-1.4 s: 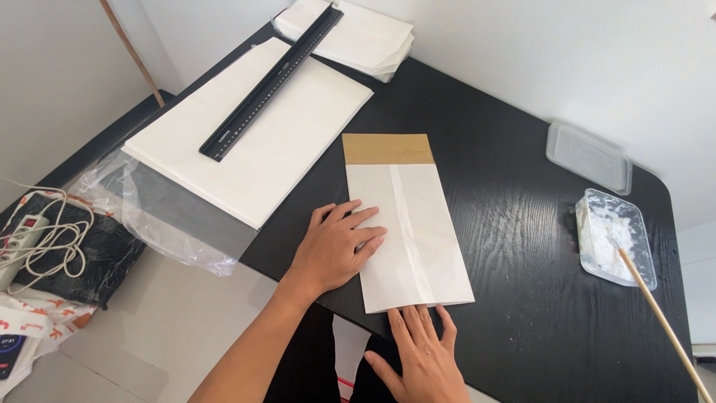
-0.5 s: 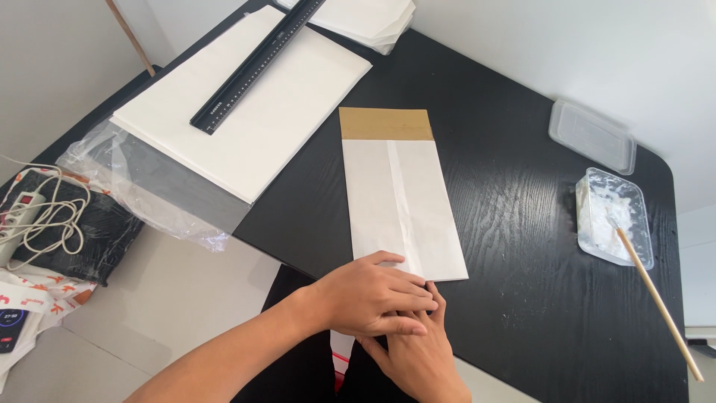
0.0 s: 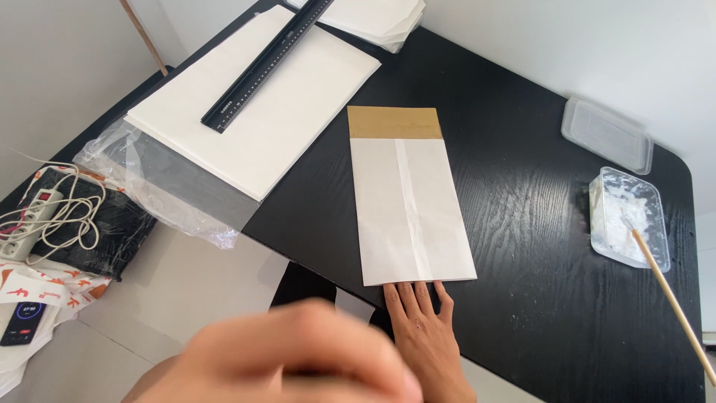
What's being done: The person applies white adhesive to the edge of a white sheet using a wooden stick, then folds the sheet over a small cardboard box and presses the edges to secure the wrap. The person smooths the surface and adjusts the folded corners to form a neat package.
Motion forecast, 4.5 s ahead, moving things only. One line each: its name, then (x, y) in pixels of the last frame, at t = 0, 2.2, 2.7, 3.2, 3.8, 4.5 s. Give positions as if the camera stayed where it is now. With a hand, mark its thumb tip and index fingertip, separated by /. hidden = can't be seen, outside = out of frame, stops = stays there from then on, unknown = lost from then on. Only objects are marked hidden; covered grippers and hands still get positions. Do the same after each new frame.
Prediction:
right hand: (368, 324)/(382, 276) (387, 294)/(386, 280) (371, 323)/(385, 278) (363, 318)/(377, 275) stops

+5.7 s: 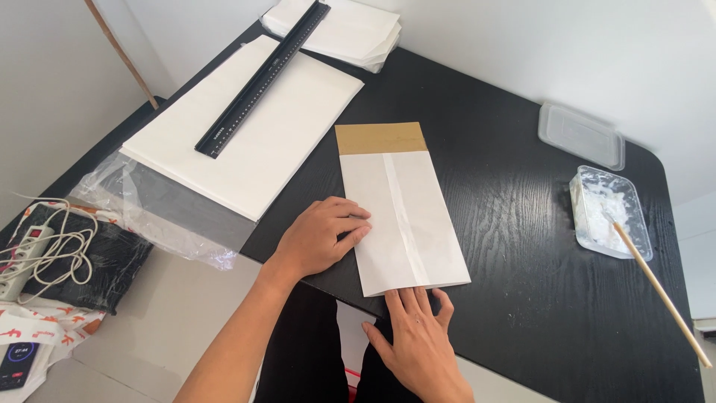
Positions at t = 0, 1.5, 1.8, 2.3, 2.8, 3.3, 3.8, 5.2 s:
left hand: (365, 229)/(371, 230) (360, 233)/(353, 237) (403, 239)/(401, 233) (448, 245)/(447, 228) (355, 260)/(367, 229) (349, 232)/(346, 231) (351, 234)/(347, 240) (350, 221)/(353, 222)
right hand: (366, 322)/(380, 281) (355, 321)/(368, 275) (353, 321)/(368, 278) (354, 318)/(367, 280) (353, 318)/(366, 273) (352, 316)/(369, 282) (354, 312)/(367, 276) (362, 314)/(387, 247)

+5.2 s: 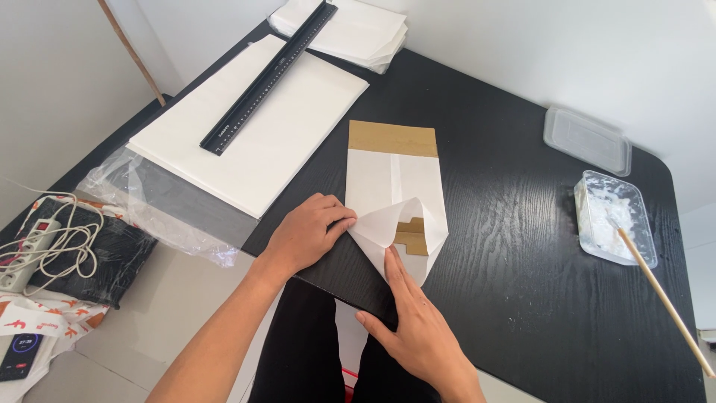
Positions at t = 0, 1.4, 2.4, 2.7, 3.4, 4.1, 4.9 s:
left hand: (351, 220)/(354, 222) (357, 222)/(354, 228) (365, 230)/(360, 229) (365, 218)/(363, 227) (399, 224)/(410, 212) (369, 215)/(377, 212) (366, 219)/(364, 216)
right hand: (361, 313)/(387, 247) (445, 202)/(418, 202) (445, 240)/(427, 228) (442, 231)/(428, 224) (439, 236)/(420, 225) (439, 234)/(421, 224) (443, 231)/(443, 229)

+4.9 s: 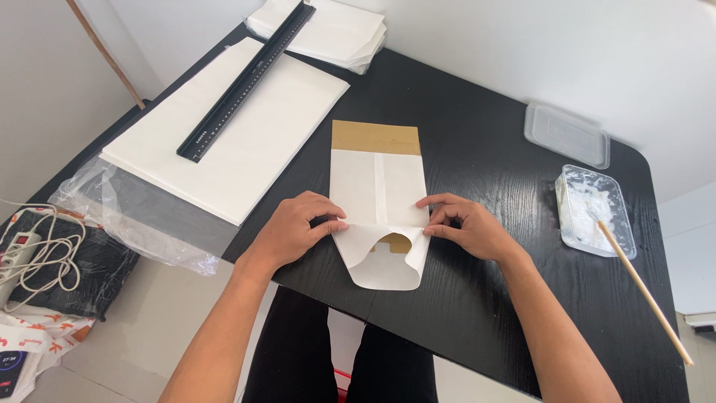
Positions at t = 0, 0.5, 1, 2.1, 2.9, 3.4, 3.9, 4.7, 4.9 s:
left hand: (347, 221)/(346, 218) (345, 217)/(343, 217) (343, 213)/(342, 217) (345, 214)/(342, 219) (339, 211)/(338, 218) stops
right hand: (425, 230)/(426, 228) (427, 227)/(427, 226) (429, 227)/(425, 226) (431, 228)/(428, 226) (429, 225)/(427, 221) (428, 222)/(425, 219) (427, 218)/(424, 212) (429, 220)/(423, 215) (428, 216)/(423, 203)

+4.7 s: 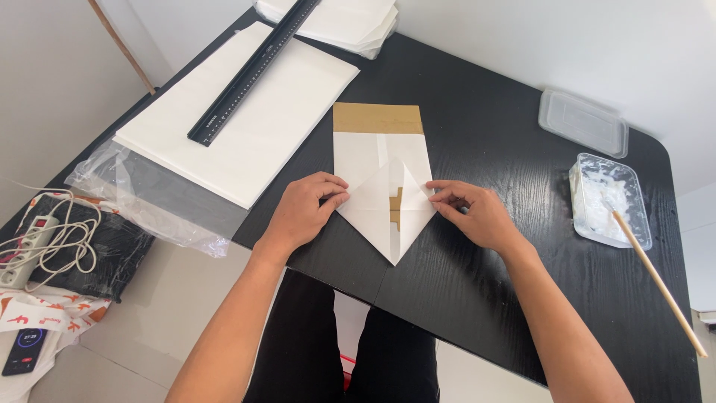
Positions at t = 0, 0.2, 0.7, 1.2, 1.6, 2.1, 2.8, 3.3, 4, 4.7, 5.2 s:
right hand: (439, 207)/(432, 201) (437, 202)/(433, 189) (385, 209)/(378, 188) (378, 203)/(358, 197) (356, 217)/(346, 217) (358, 223)/(352, 209) (353, 244)/(387, 187) (376, 239)/(383, 212) (435, 194)/(431, 203) (430, 199)/(427, 202) (430, 202)/(427, 202)

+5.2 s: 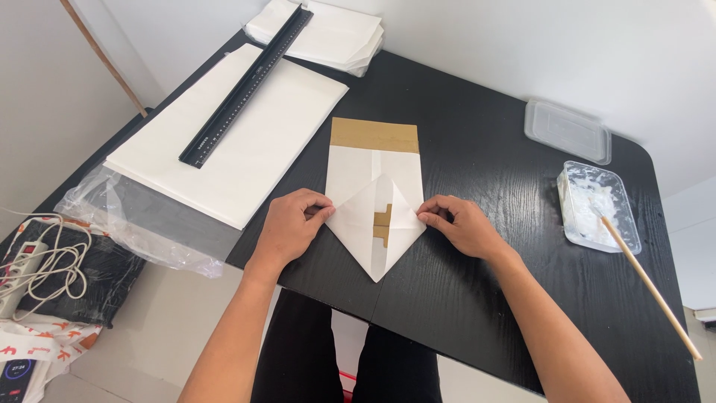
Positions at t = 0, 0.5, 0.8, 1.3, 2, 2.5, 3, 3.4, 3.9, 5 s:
left hand: (330, 207)/(334, 206) (331, 208)/(334, 207) (334, 210)/(337, 210) (338, 212)/(341, 217) (344, 217)/(343, 225) (343, 218)/(343, 227) stops
right hand: (421, 215)/(419, 215) (420, 214)/(418, 214) (429, 200)/(420, 203) (432, 190)/(406, 197) (437, 192)/(411, 203) (437, 202)/(417, 205) (429, 221)/(417, 206) (427, 226)/(416, 207) (426, 234)/(417, 210) (427, 232)/(417, 212)

